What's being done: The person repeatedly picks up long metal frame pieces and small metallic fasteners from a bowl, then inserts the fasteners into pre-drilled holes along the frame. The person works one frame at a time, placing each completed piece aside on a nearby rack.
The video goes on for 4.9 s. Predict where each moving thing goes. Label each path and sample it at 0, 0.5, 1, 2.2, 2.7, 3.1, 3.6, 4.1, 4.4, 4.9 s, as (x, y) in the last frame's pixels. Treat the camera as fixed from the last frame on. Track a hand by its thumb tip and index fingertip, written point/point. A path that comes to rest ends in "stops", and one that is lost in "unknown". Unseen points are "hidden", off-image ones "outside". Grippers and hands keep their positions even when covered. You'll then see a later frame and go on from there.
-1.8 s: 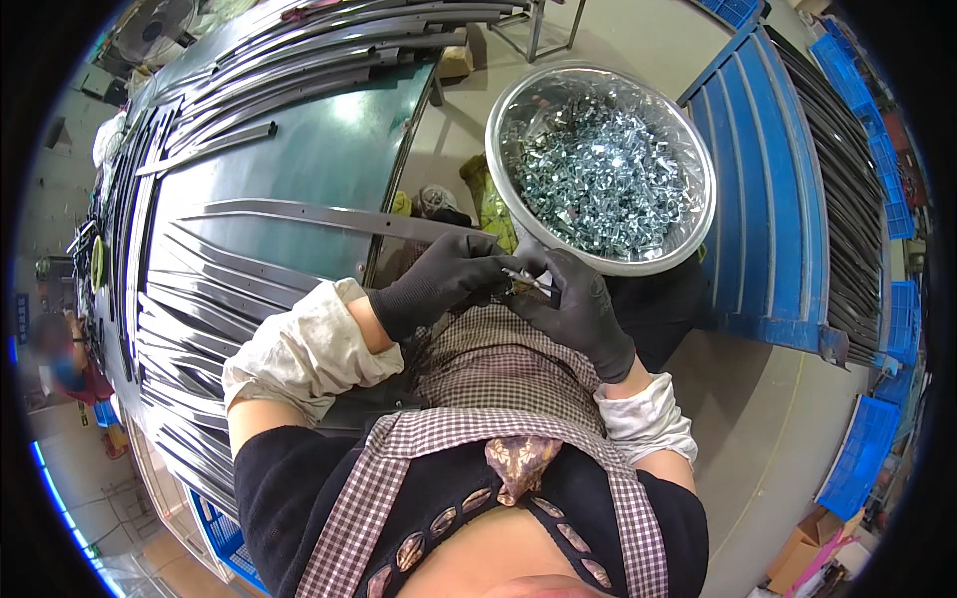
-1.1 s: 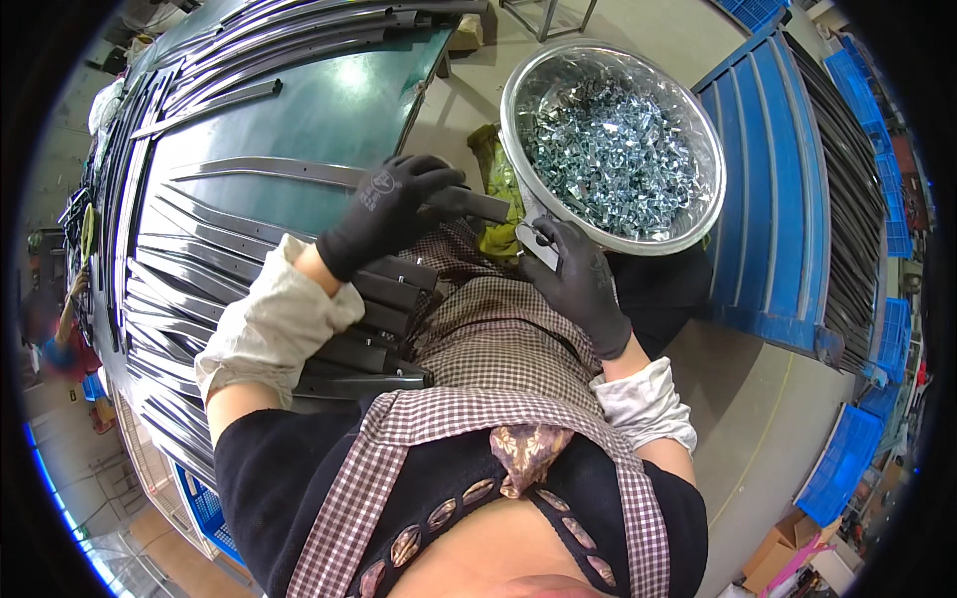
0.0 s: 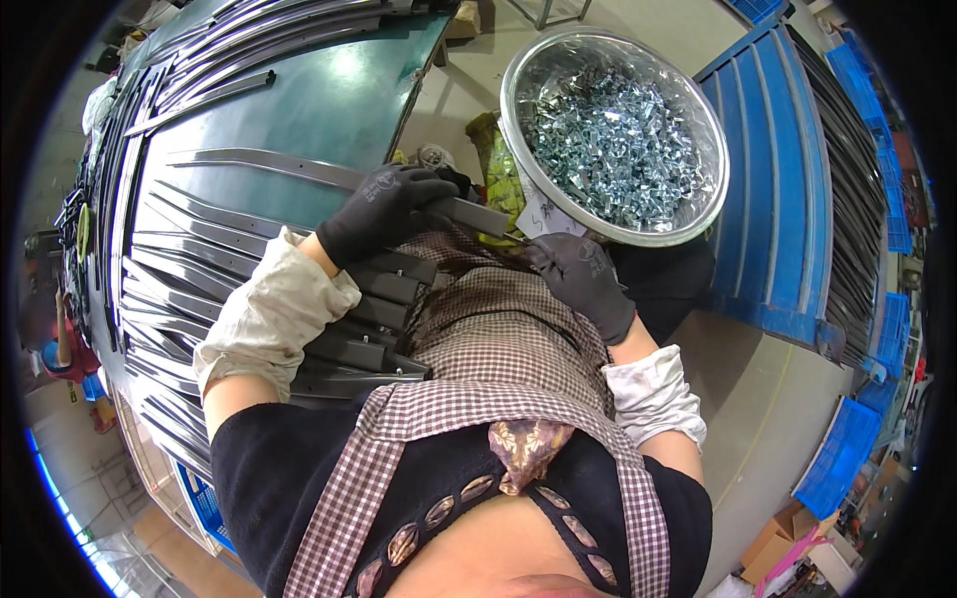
long dark metal frame strip: (329, 173) (328, 178) (286, 228) (317, 262) hidden hidden hidden hidden hidden hidden
slim metal insertion tool: (535, 250) (543, 253) hidden hidden hidden (666, 90) (646, 9) outside outside hidden
left hand: (439, 221)/(450, 194) (441, 220)/(455, 196) (411, 246)/(429, 214) (389, 198)/(384, 172) (439, 61)/(448, 27) (427, 71)/(429, 49) (427, 85)/(425, 64) (415, 106)/(418, 87) (420, 104)/(423, 85) (426, 77)/(429, 62)
right hand: (534, 257)/(533, 246) (542, 258)/(548, 248) (522, 245)/(518, 223) (625, 150)/(631, 140) (630, 125)/(634, 102) (667, 94)/(652, 85) (640, 7)/(634, 14) outside outside (611, 7)/(609, 12)

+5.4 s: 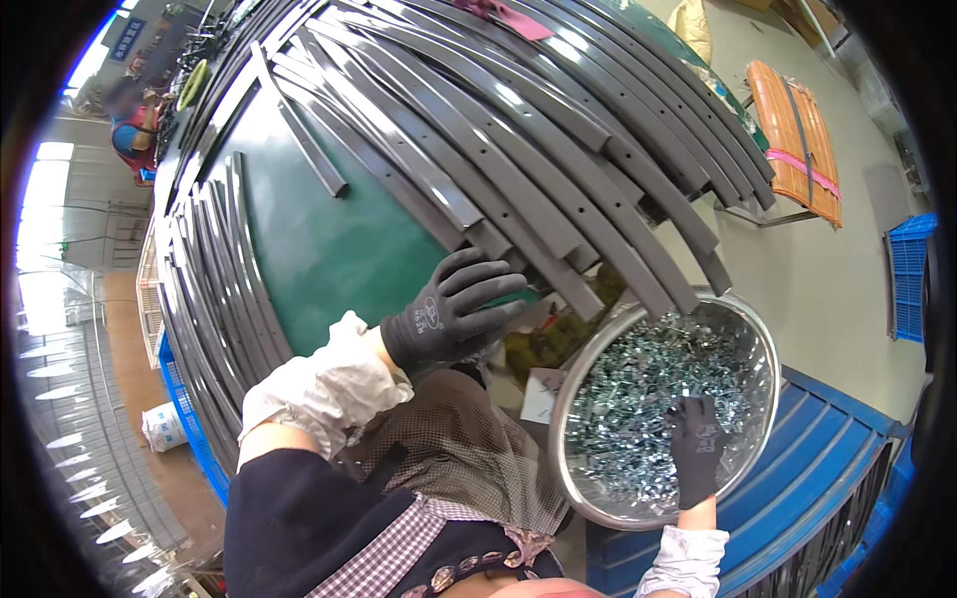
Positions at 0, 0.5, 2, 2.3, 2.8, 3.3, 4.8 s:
long dark metal frame strip: (296, 127) (295, 137) (353, 356) (349, 363) (354, 369) (354, 369) (339, 435)
slim metal insertion tool: hidden hidden (508, 527) (499, 530) (481, 517) (457, 490) hidden
left hand: (496, 322)/(512, 303) (343, 198)/(346, 172) (454, 411)/(472, 407) (438, 412)/(458, 404) (436, 506)/(442, 490) (445, 472)/(443, 464) (441, 423)/(463, 414)
right hand: (680, 417)/(684, 403) (685, 417)/(691, 409) (514, 520)/(511, 505) (497, 520)/(498, 506) (458, 504)/(459, 495) (428, 496)/(460, 476) (475, 465)/(484, 461)

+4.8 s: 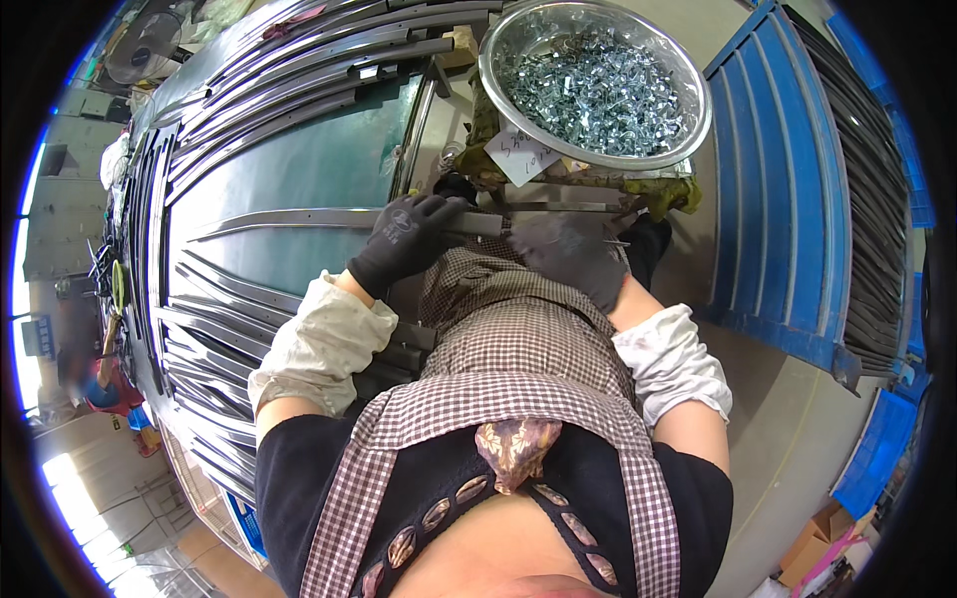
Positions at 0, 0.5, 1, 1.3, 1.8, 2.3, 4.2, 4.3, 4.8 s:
long dark metal frame strip: (344, 218) (292, 292) (312, 275) stops
long dark metal frame strip: (251, 132) (251, 132) (242, 144) (279, 155) (287, 183) (295, 201) (319, 227) stops
long dark metal frame strip: hidden (249, 121) (238, 126) (274, 138) (298, 152) stops
slim metal insertion tool: hidden hidden hidden hidden (647, 124) (677, 127) (505, 223) (501, 220) (524, 243)
left hand: (459, 240)/(462, 205) (410, 307)/(425, 291) (330, 103)/(318, 76) (356, 150)/(353, 123) (384, 186)/(387, 160) (387, 218)/(387, 188) (447, 245)/(455, 209) stops
right hand: (520, 244)/(524, 237) (599, 159)/(603, 146) (621, 142)/(626, 129) (636, 143)/(637, 133) (634, 123)/(638, 114) (649, 106)/(648, 101) (493, 232)/(498, 214) (493, 232)/(500, 214) (521, 249)/(523, 240)

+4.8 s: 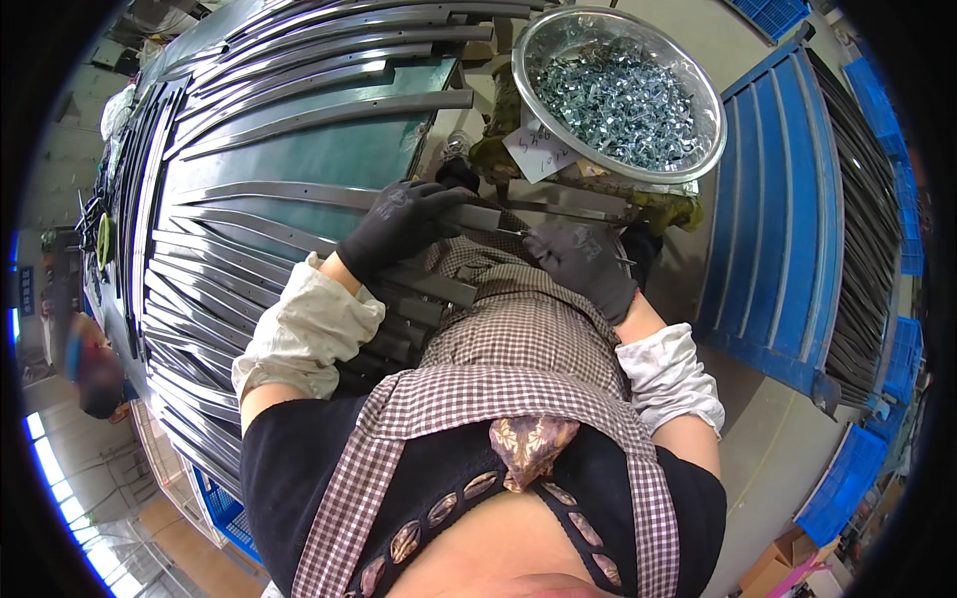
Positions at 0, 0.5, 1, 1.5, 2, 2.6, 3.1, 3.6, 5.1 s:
long dark metal frame strip: (332, 194) (330, 203) (321, 220) stops
long dark metal frame strip: (321, 115) (321, 115) (304, 119) (337, 165) (344, 171) stops
slim metal insertion tool: (535, 238) (525, 254) (554, 219) (585, 184) (614, 150) (637, 190) (558, 262) (530, 274) (545, 229)
left hand: (456, 234)/(466, 195) (449, 247)/(463, 215) (390, 123)/(389, 94) (436, 189)/(437, 159) (456, 204)/(464, 176) (507, 229)/(520, 208) (508, 270)/(518, 245) (496, 298)/(506, 281) (469, 209)/(481, 186)
right hand: (532, 244)/(534, 235) (518, 253)/(531, 248) (640, 154)/(648, 138) (641, 147)/(645, 143) (613, 144)/(608, 138) (643, 118)/(639, 128) (527, 248)/(513, 224) (518, 308)/(516, 254) (540, 230)/(544, 228)

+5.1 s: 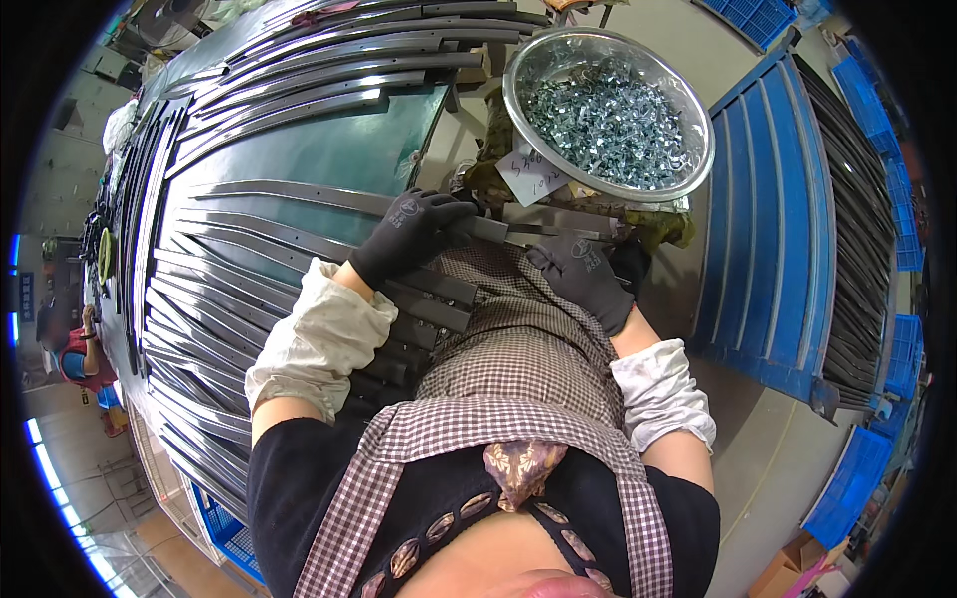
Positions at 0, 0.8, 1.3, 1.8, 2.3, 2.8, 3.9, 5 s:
long dark metal frame strip: (344, 199) (316, 251) stops
long dark metal frame strip: (277, 120) (277, 120) (261, 124) (320, 181) (328, 191) (328, 191) (348, 202) (345, 204)
slim metal insertion tool: (535, 251) hidden hidden hidden (524, 248) (529, 265) (572, 252) (544, 260)
left hand: (462, 234)/(472, 211) (425, 306)/(447, 279) (354, 119)/(350, 99) (449, 215)/(450, 192) (489, 273)/(501, 235) (468, 272)/(495, 242) (446, 235)/(457, 199) (452, 243)/(463, 210)
right hand: (530, 253)/(535, 250) (618, 176)/(632, 157) (625, 172)/(632, 165) (593, 159)/(599, 168) (501, 265)/(497, 243) (511, 305)/(506, 258) (555, 268)/(553, 250) (540, 261)/(544, 256)

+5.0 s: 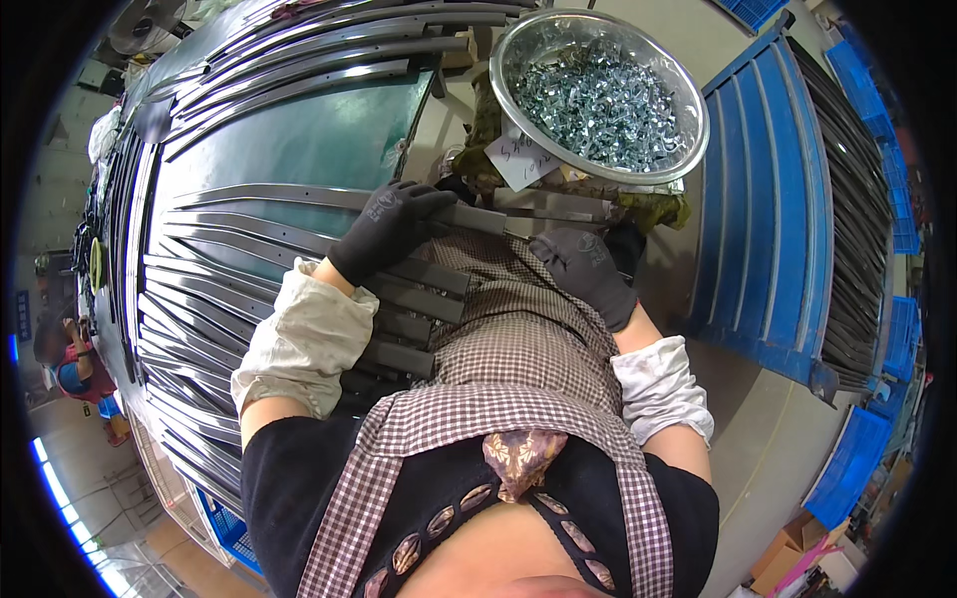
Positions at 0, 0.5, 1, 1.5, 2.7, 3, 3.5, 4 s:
long dark metal frame strip: (332, 196) (316, 205) (330, 207) (310, 232) hidden hidden hidden hidden
long dark metal frame strip: (277, 94) (277, 94) (277, 94) (277, 94) (291, 125) (320, 161) (337, 186) (337, 186)
slim metal insertion tool: (538, 245) hidden hidden hidden (633, 130) (598, 171) (508, 277) (522, 246)
left hand: (443, 231)/(454, 197) (438, 232)/(460, 205) (451, 234)/(473, 209) (438, 252)/(459, 222) (402, 146)/(396, 129) (434, 182)/(434, 155) (486, 275)/(490, 258) (467, 247)/(483, 218)
right hand: (534, 247)/(538, 241) (520, 254)/(524, 248) (542, 252)/(546, 244) (608, 197)/(617, 190) (616, 137)/(622, 138) (615, 152)/(619, 143) (498, 287)/(495, 263) (506, 267)/(509, 240)

